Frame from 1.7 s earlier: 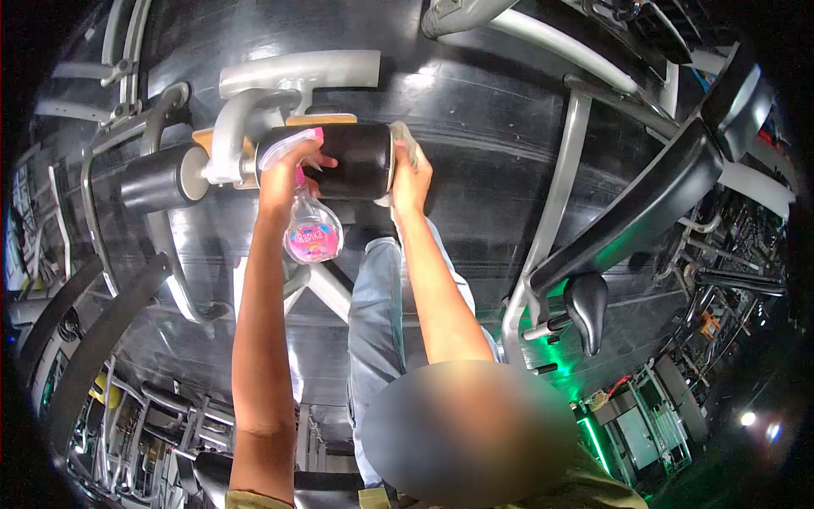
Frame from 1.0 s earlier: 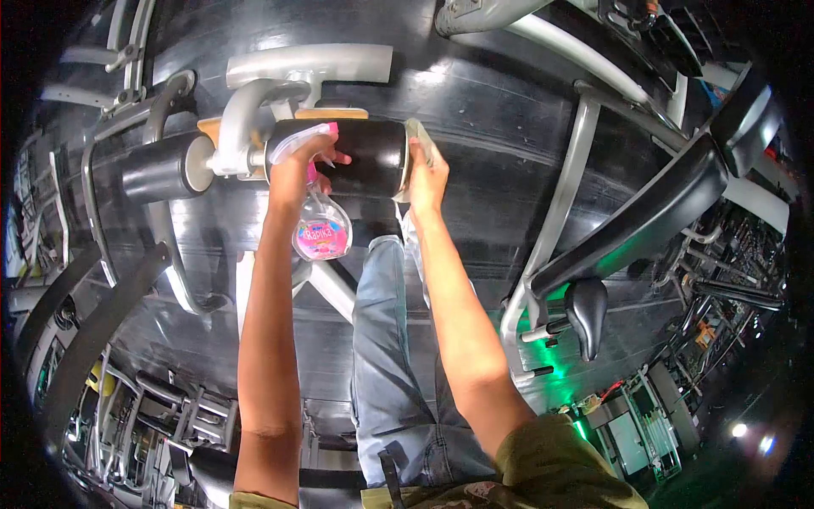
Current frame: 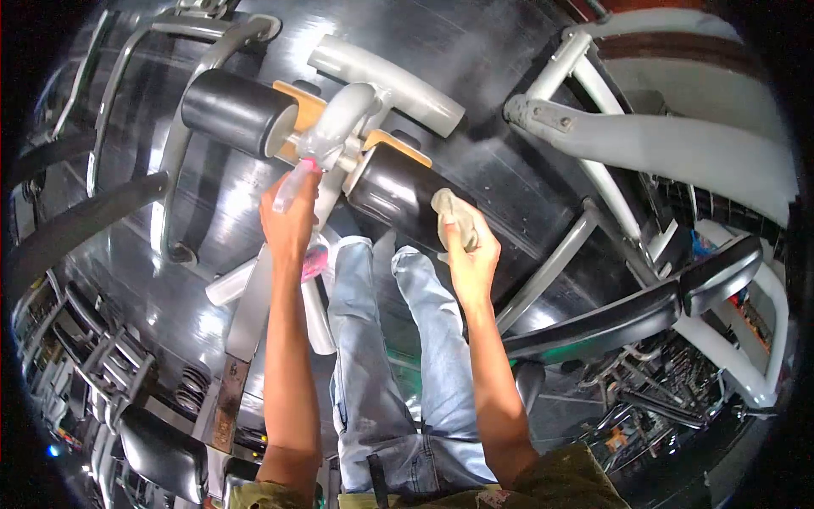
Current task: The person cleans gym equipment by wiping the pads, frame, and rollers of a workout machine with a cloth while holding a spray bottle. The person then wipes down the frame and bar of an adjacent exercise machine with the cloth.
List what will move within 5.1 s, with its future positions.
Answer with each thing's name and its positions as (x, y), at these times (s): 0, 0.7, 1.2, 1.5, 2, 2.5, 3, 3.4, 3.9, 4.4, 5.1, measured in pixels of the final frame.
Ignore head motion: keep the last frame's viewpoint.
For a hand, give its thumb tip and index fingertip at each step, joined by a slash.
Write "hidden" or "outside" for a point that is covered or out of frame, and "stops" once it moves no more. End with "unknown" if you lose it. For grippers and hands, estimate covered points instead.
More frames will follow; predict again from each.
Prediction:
clear spray bottle with pink label: (303, 216) (233, 164) (231, 165) (235, 164) (235, 166) (237, 166) (239, 164) (236, 163) (234, 158) (236, 155) (233, 149)
beige cleaning cloth: (454, 220) (352, 157) (322, 118) (358, 131) (350, 147) (390, 137) (328, 121) (360, 81) (384, 91) (369, 94) (353, 89)
left hand: (316, 168)/(315, 182) (266, 103)/(277, 111) (268, 101)/(272, 110) (269, 99)/(278, 108) (270, 101)/(272, 113) (272, 100)/(277, 113) (273, 100)/(279, 108) (272, 99)/(279, 107) (270, 103)/(276, 113) (267, 105)/(275, 115) (265, 108)/(271, 122)
right hand: (447, 213)/(453, 198) (324, 174)/(296, 155) (309, 143)/(303, 129) (307, 160)/(299, 157) (354, 170)/(335, 166) (358, 166)/(370, 166) (326, 140)/(308, 127) (351, 78)/(356, 75) (371, 95)/(375, 85) (355, 95)/(364, 84) (347, 110)/(337, 107)

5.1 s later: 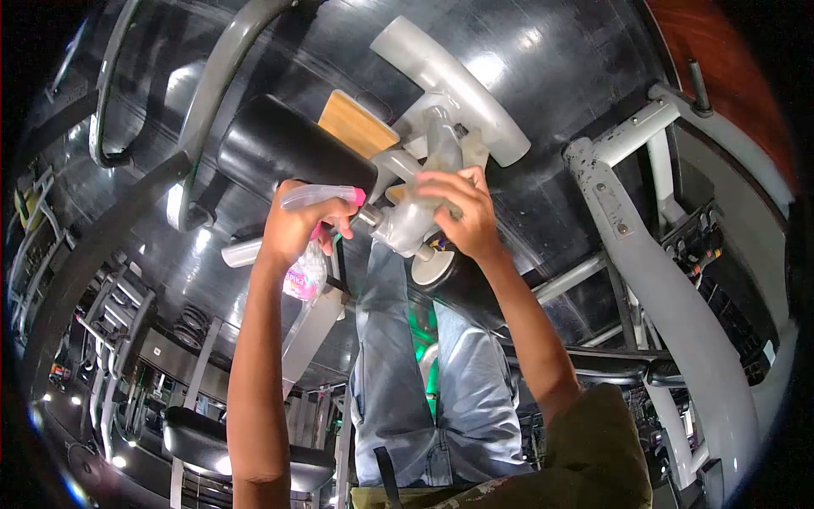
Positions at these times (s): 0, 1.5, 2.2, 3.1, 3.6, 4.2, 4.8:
clear spray bottle with pink label: (308, 252) (312, 262) (263, 245) (270, 216) (281, 219) (247, 211) (269, 213)
beige cleaning cloth: (448, 172) (413, 241) (246, 182) (276, 152) (272, 139) (366, 175) (343, 160)
left hand: (345, 201)/(350, 211) (336, 218)/(341, 215) (251, 204)/(261, 203) (270, 171)/(261, 186) (268, 178)/(272, 177) (266, 170)/(244, 195) (272, 181)/(260, 174)
right hand: (438, 200)/(425, 190) (405, 235)/(408, 212) (252, 192)/(235, 166) (286, 175)/(267, 151) (277, 150)/(261, 126) (360, 192)/(356, 165) (345, 188)/(327, 161)

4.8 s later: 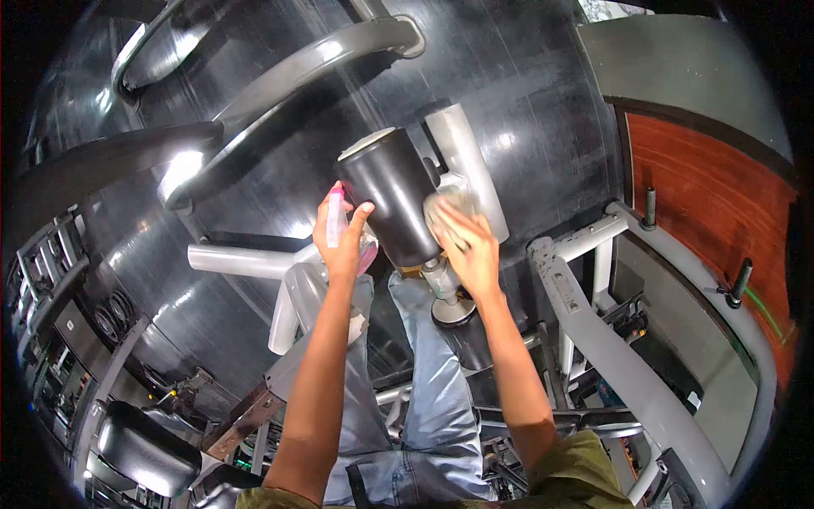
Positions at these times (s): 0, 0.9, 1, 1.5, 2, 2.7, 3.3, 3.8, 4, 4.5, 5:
clear spray bottle with pink label: (343, 225) (356, 206) (355, 209) (351, 233) (352, 235) (354, 213) stops
beige cleaning cloth: (449, 210) (460, 228) (458, 216) (420, 161) (434, 167) (448, 173) (360, 127) (348, 142) (358, 128) (345, 143) (414, 124)
left hand: (366, 200)/(344, 187) (398, 183)/(363, 194) (396, 186)/(363, 197) (360, 198)/(345, 194) (358, 199)/(351, 194) (400, 193)/(353, 189) (404, 189)/(345, 181) stops
right hand: (439, 230)/(437, 206) (451, 236)/(455, 219) (449, 220)/(454, 203) (417, 175)/(417, 153) (432, 166)/(436, 154) (439, 165)/(447, 167) (350, 147)/(353, 137) (344, 146)/(353, 137) (348, 149)/(348, 140) (348, 151)/(347, 136) (397, 119)/(409, 110)

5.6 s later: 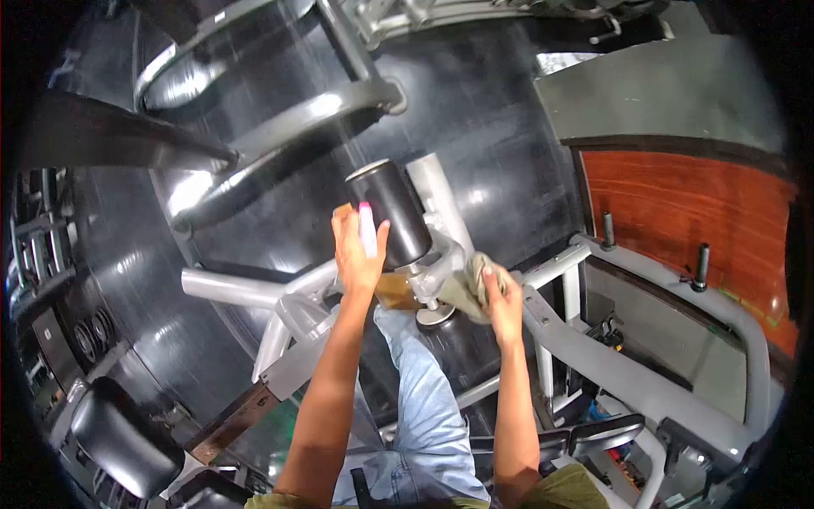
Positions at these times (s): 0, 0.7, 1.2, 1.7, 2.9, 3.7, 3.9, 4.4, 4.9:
clear spray bottle with pink label: (366, 232) (470, 471) outside outside hidden hidden hidden hidden hidden
beige cleaning cloth: (471, 286) (557, 468) outside hidden hidden hidden hidden hidden hidden
left hand: (387, 221)/(363, 210) (504, 472)/(494, 461) (635, 496)/(636, 490) outside unknown
right hand: (486, 266)/(477, 266) (567, 464)/(595, 443) unknown

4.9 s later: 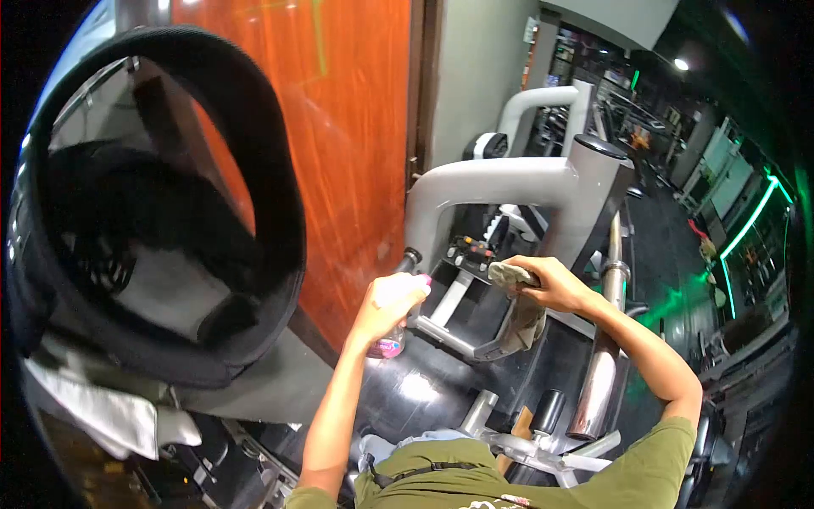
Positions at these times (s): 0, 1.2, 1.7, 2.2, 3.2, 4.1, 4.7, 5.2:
clear spray bottle with pink label: (392, 323) (398, 274) (387, 292) (383, 295) (369, 300) (369, 305) (362, 308) (354, 310)
beige cleaning cloth: (516, 295) (449, 278) (426, 294) (410, 253) (401, 279) (403, 298) (421, 264) (412, 284)
left hand: (424, 288)/(424, 294) (419, 253)/(417, 258) (398, 269)/(393, 277) (393, 276)/(387, 281) (380, 283)/(377, 289) (380, 289)/(376, 294) (373, 290)/(369, 297) (365, 291)/(361, 298)
right hand: (519, 286)/(504, 261) (447, 279)/(439, 272) (430, 279)/(424, 282) (409, 256)/(410, 245) (409, 271)/(409, 261) (398, 291)/(404, 293) (396, 260)/(394, 258) (392, 265)/(394, 265)

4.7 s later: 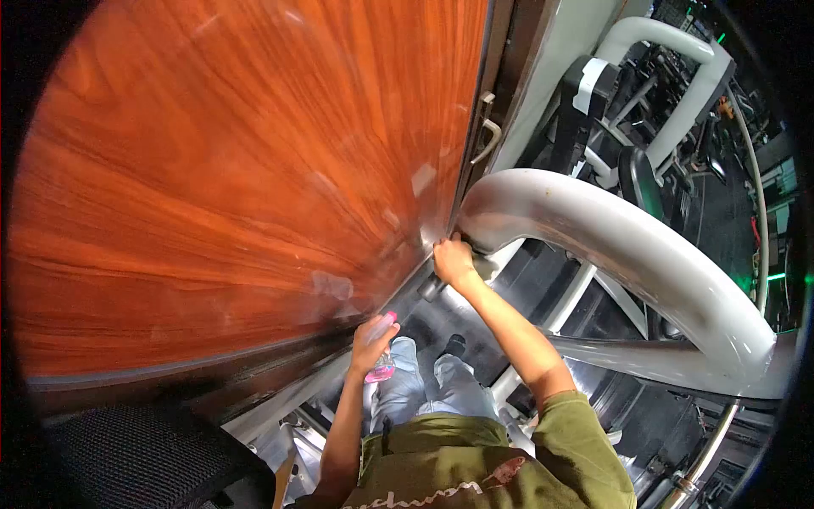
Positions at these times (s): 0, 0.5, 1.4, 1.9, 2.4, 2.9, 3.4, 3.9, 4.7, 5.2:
clear spray bottle with pink label: (380, 351) (369, 354) (373, 360) (374, 362) (403, 354) (421, 339) (431, 320) (430, 309) (405, 332) (398, 322)
beige cleaning cloth: (476, 265) (458, 289) (404, 321) (414, 304) (477, 282) (474, 288) (482, 271) (462, 263) (465, 220) hidden
left hand: (398, 323)/(392, 330) (387, 325)/(380, 331) (385, 331)/(384, 333) (385, 330)/(382, 334) (417, 321)/(416, 326) (439, 308)/(436, 312) (446, 285)/(445, 288) (441, 275)/(443, 277) (417, 304)/(418, 305) (413, 296)/(415, 297)
right hand: (440, 254)/(437, 246) (433, 256)/(437, 253) (423, 300)/(409, 295) (428, 297)/(413, 286) (491, 267)/(505, 254) (486, 264)/(492, 249) (484, 264)/(491, 252) (472, 288)/(460, 264) (455, 238)/(458, 228) (450, 202)/(453, 197)

